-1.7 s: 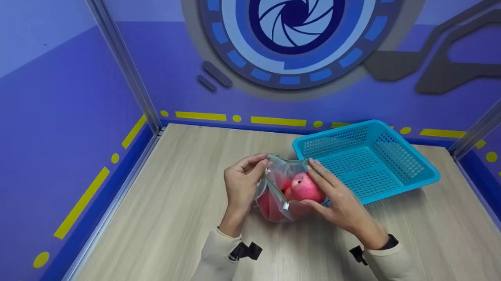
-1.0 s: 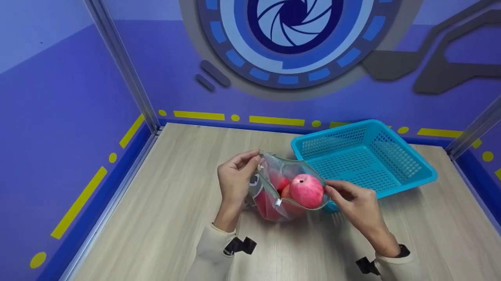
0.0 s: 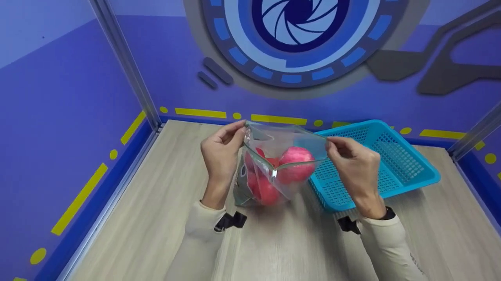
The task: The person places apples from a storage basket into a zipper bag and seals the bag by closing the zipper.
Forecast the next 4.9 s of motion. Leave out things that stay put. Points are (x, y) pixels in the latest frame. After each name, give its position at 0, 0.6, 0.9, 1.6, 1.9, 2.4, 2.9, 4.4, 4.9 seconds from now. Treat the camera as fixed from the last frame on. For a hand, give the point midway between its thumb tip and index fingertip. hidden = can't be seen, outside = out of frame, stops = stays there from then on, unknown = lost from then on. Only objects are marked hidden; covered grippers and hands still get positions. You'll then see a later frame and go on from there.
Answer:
clear zipper bag of apples: (278, 162) (277, 165) (277, 167) (277, 171) (278, 169) (279, 171) (280, 172) (263, 175) (264, 173)
left hand: (248, 129) (254, 133) (259, 138) (290, 204) (280, 200) (268, 195) (268, 197) (227, 166) (226, 164)
right hand: (329, 146) (322, 148) (320, 148) (323, 149) (324, 150) (326, 151) (313, 144) (323, 159) (328, 153)

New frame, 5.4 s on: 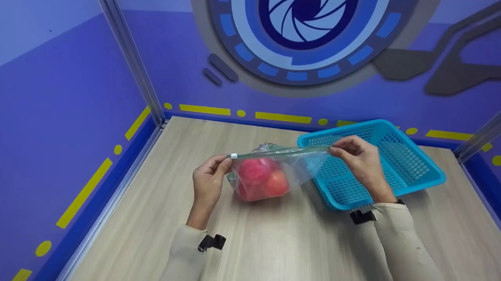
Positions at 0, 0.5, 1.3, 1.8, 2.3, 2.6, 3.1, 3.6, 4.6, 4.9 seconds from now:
clear zipper bag of apples: (269, 172) (270, 172) (265, 179) (265, 177) (264, 175) (262, 173) (259, 171) (257, 169) (260, 160) (268, 170)
left hand: (235, 162) (240, 162) (246, 166) (245, 166) (239, 165) (235, 164) (227, 162) (220, 159) (220, 155) (231, 177)
right hand: (334, 151) (323, 144) (252, 165) (256, 164) (268, 163) (278, 161) (295, 156) (310, 149) (311, 125) (324, 148)

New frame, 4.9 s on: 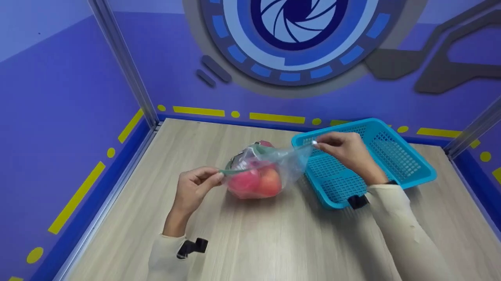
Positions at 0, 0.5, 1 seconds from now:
clear zipper bag of apples: (262, 170) (261, 183) (260, 188)
left hand: (226, 178) (242, 210) (240, 224)
right hand: (317, 147) (322, 175) (317, 192)

